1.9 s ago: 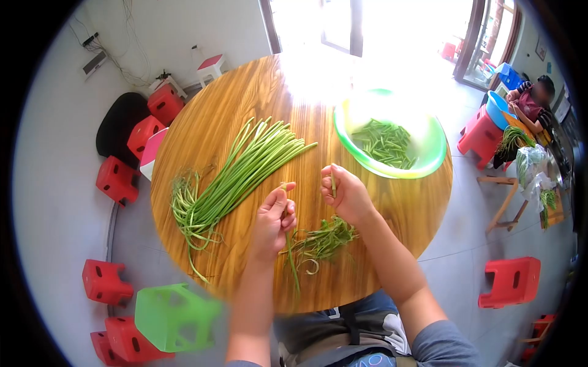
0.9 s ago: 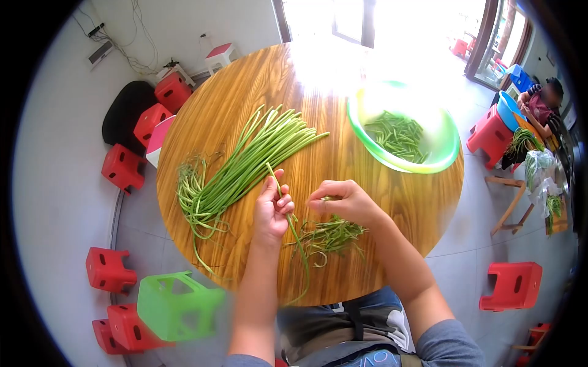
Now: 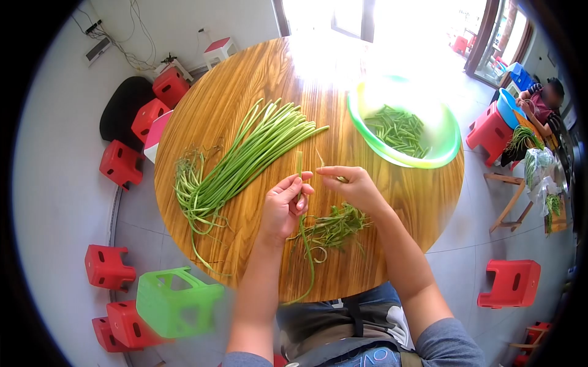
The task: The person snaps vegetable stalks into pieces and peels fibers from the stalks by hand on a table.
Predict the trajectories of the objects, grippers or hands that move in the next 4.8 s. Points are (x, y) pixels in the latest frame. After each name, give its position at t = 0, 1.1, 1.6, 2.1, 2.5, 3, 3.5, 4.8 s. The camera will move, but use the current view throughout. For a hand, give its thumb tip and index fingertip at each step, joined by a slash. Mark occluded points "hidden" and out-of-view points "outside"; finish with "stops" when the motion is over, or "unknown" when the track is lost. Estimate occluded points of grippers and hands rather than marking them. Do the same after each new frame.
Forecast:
long green garlic scape: (304, 234) (303, 235) (315, 229) (309, 241) (308, 234) (308, 230) (300, 235) (297, 240)
left hand: (298, 180)/(308, 176) (305, 179)/(316, 174) (316, 189)/(328, 189) (308, 188)/(318, 197) (301, 182)/(313, 188) (311, 185)/(323, 181) (294, 178)/(304, 177) (313, 184)/(323, 188)
right hand: (324, 175)/(327, 182) (332, 165)/(327, 171) (325, 166)/(321, 169) (313, 190)/(312, 185) (323, 174)/(323, 173) (327, 169)/(323, 169) (315, 193)/(314, 191) (319, 177)/(314, 178)

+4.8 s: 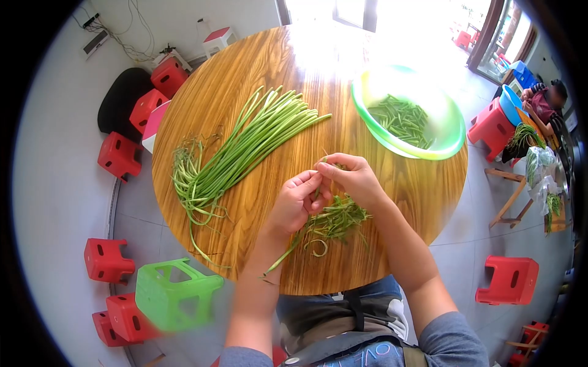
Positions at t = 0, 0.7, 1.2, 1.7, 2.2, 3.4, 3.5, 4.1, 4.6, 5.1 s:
long green garlic scape: (300, 231) (292, 228) (301, 227) (264, 222) (298, 220) (293, 238) (296, 237) (322, 199) (324, 203) (308, 210)
left hand: (317, 173)/(326, 177) (310, 176)/(317, 181) (297, 164)/(308, 165) (264, 160)/(278, 152) (312, 170)/(315, 167) (318, 190)/(321, 188) (322, 193)/(326, 192) (318, 180)/(313, 184) (320, 173)/(326, 176) (323, 181)/(330, 186)
right hand: (322, 165)/(317, 166) (312, 188)/(313, 181) (325, 162)/(328, 155) (332, 154)/(332, 159) (335, 152)/(327, 160) (323, 180)/(317, 177) (326, 175)/(322, 173) (352, 142)/(349, 144) (342, 151)/(337, 149) (347, 144)/(326, 157)

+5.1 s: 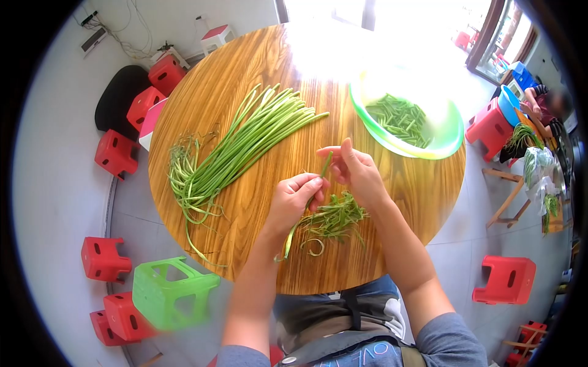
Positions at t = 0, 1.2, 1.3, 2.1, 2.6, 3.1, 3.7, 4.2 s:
long green garlic scape: (304, 209) (295, 218) (298, 218) (307, 196) (305, 207) (296, 208) (298, 205) (299, 203)
left hand: (320, 180)/(327, 185) (309, 167)/(316, 161) (315, 170)/(322, 166) (316, 181)/(315, 177) (306, 176)/(313, 181) (308, 179)/(316, 182) (295, 167)/(305, 169) (303, 165)/(305, 168)
right hand: (344, 143)/(323, 155) (319, 168)/(312, 166) (321, 166)/(317, 165) (320, 161)/(317, 172) (316, 175)/(317, 169) (319, 161)/(312, 170) (325, 157)/(318, 163) (335, 155)/(322, 156)

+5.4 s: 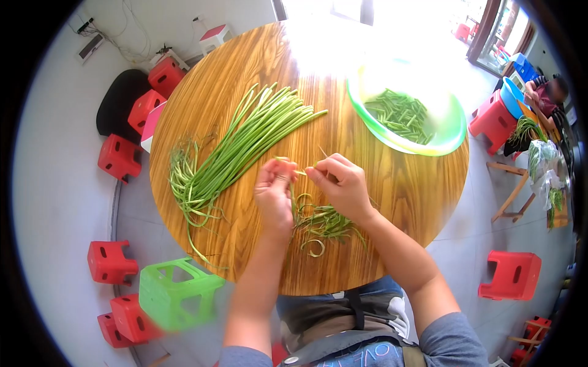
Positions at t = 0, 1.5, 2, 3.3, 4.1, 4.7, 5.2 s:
long green garlic scape: (292, 191) (304, 186) (276, 183) (291, 194) (301, 194) (316, 178) (325, 177)
left hand: (284, 164)/(282, 157) (310, 179)/(317, 189) (275, 165)/(286, 170) (298, 177)/(303, 185) (278, 162)/(321, 177) (280, 162)/(300, 167) (284, 166)/(296, 167)
right hand: (313, 172)/(317, 172) (317, 171)/(318, 165) (318, 173)/(317, 168) (337, 146)/(336, 152) (319, 180)/(317, 169) (333, 166)/(332, 170) (344, 161)/(347, 174)

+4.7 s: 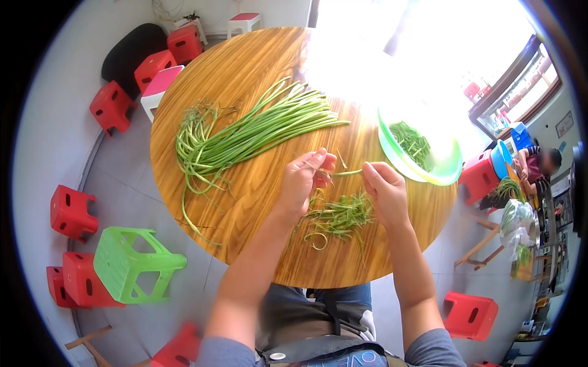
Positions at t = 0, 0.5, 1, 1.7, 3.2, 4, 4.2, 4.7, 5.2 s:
long green garlic scape: (282, 142) (282, 142) (282, 142) (282, 142) (456, 277) (268, 208) (297, 211) (309, 221) (303, 223)
left hand: (319, 149)/(332, 160) (321, 153)/(329, 159) (286, 147)/(296, 148) (296, 147)/(300, 146) (283, 123)/(293, 133) (336, 160)/(339, 166) (348, 160)/(355, 165) (346, 159)/(354, 166) (345, 163)/(350, 170)
right hand: (367, 166)/(363, 169) (375, 164)/(375, 176) (356, 163)/(356, 165) (343, 126)/(345, 114) (503, 168)/(500, 178) (378, 139)/(357, 141) (382, 139)/(363, 134) (365, 148)/(359, 148) (358, 154)/(354, 148)

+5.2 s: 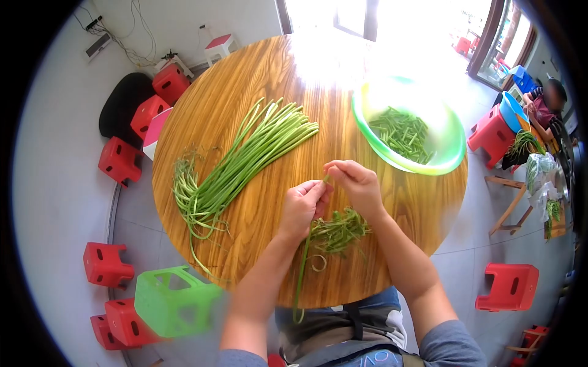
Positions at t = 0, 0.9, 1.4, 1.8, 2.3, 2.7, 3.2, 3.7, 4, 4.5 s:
long green garlic scape: (306, 243) (300, 241) (291, 236) (305, 235) (294, 232) (310, 244) (307, 249) (304, 247) (295, 252) (291, 247)
left hand: (322, 183)/(330, 189) (309, 177)/(319, 177) (272, 164)/(283, 161) (305, 174)/(316, 165) (279, 164)/(288, 161) (331, 183)/(340, 193) (342, 205)/(337, 213) (334, 192)/(335, 196) (322, 190)/(322, 187) (308, 170)/(323, 173)
right hand: (332, 172)/(327, 166) (332, 171)/(330, 170) (355, 161)/(334, 164) (325, 176)/(324, 176) (325, 219)/(323, 215) (334, 171)/(329, 174) (334, 170)/(332, 185) (346, 160)/(339, 175) (322, 182)/(320, 181) (348, 163)/(338, 162)

